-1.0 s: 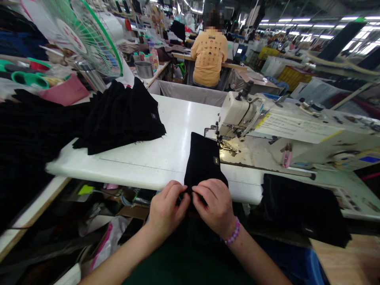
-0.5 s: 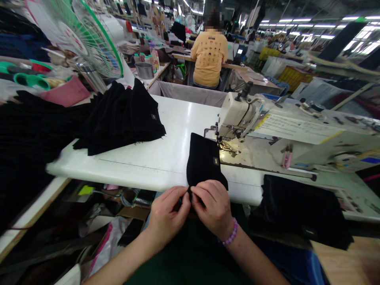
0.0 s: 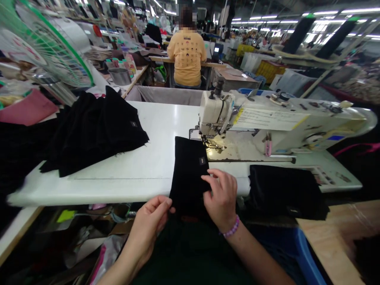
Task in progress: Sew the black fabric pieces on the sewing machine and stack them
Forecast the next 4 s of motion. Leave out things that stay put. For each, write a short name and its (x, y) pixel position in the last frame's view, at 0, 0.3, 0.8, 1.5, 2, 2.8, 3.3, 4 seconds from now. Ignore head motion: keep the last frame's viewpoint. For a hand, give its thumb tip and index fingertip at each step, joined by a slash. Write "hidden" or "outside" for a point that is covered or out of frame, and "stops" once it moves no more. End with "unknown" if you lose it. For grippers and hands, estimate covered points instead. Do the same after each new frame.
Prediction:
black fabric piece with small label: (190, 174) (191, 175) (190, 172) (191, 166) (189, 160) (187, 144) (185, 136) (182, 130)
left hand: (173, 197)/(171, 207) (176, 199)/(168, 211) (173, 198)/(166, 209) (207, 192)/(207, 194) (206, 180)/(211, 169) (203, 166)/(207, 163) (203, 155)/(204, 154) (201, 145)/(203, 145)
right hand: (211, 188)/(202, 178) (209, 193)/(209, 196) (212, 186)/(214, 196) (218, 191)/(215, 185) (213, 194)/(208, 194) (208, 164)/(206, 166) (206, 153)/(204, 154) (205, 161)/(204, 154)

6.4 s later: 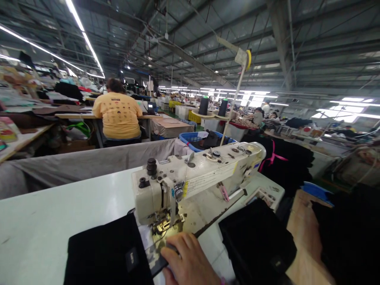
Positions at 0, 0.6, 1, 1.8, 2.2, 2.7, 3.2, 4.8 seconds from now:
metal bobbin case: hidden hidden outside (166, 262) (175, 258) stops
empty metal bobbin: hidden hidden outside (236, 255) (237, 208) (234, 176) (230, 143) hidden
right hand: (163, 272)/(162, 257) (165, 271)/(166, 272) outside (258, 273)/(245, 229) (263, 222)/(255, 208) (269, 180)/(248, 174) (247, 147)/(239, 143) (213, 148)/(214, 141)

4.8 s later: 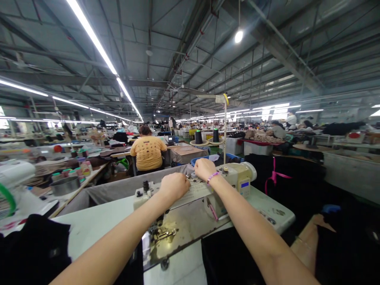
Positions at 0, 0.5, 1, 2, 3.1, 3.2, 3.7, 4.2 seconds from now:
left hand: (185, 181)/(183, 186) (185, 178)/(184, 184) (190, 177)/(185, 178) (189, 173)/(187, 176) (192, 174)/(196, 174) stops
right hand: (194, 172)/(196, 166) (192, 174)/(194, 167) (192, 174)/(194, 167) (194, 173)/(196, 166) (221, 153)/(225, 152) (219, 154)/(222, 153) (219, 166)/(221, 173) (209, 212)/(212, 206)

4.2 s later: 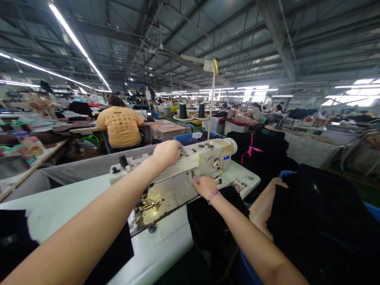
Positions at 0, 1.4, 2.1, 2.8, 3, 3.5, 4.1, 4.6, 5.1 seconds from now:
pink thread snips: (194, 180) (183, 154) (185, 154) (195, 179) (196, 180) (198, 184) stops
metal bobbin case: (152, 228) (152, 228) (152, 228) hidden hidden hidden (157, 227) (159, 240) (166, 250)
bobbin wound with black thread: hidden (174, 149) (173, 152) (174, 220) (169, 226) (159, 239) (168, 233) (162, 238) (161, 251)
left hand: (176, 151)/(180, 149) (172, 152)/(172, 154) (173, 156)/(174, 160) (176, 227)/(180, 211) (170, 234)/(173, 219) (160, 244)/(159, 236) (160, 230)/(161, 224) (163, 243)/(162, 230) (160, 248)/(158, 244)
right hand: (192, 183)/(194, 178) (183, 155)/(182, 155) (187, 157)/(184, 157) (195, 181)/(195, 180) (188, 187)/(183, 187) (165, 244)/(157, 231) (169, 234)/(170, 237) (162, 238)/(166, 242) (158, 232)/(166, 238)

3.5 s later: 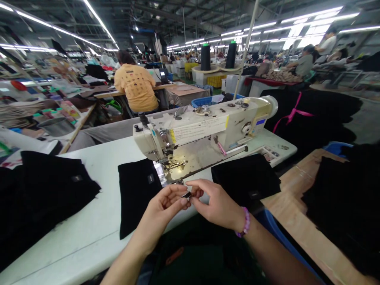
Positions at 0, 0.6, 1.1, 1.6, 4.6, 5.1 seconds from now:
metal bobbin case: hidden (181, 182) (185, 193) (192, 202) hidden hidden
bobbin wound with black thread: (186, 194) (194, 189) (188, 192) (189, 204) hidden hidden
left hand: (188, 198)/(186, 191) (185, 185)/(186, 180) (190, 197)/(188, 186) (189, 202)/(186, 197) unknown
right hand: (192, 198)/(184, 187) (195, 190)/(195, 192) (189, 193)/(192, 195) (186, 189)/(193, 193) (189, 188)/(186, 189) (186, 187)/(185, 191)

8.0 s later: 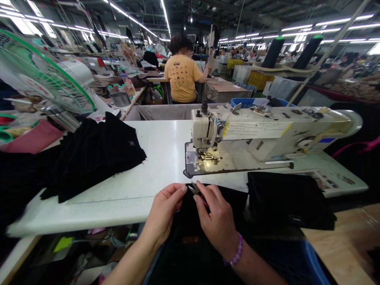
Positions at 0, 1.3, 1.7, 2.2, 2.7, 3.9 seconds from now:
pink thread snips: (194, 189) (195, 190) (195, 189) (195, 189) (198, 187) (205, 185)
right hand: (199, 197)/(196, 183) (199, 198)/(196, 183) (199, 196)/(194, 184) (201, 197)/(196, 183) (202, 196)/(196, 184) (205, 191)/(202, 180)

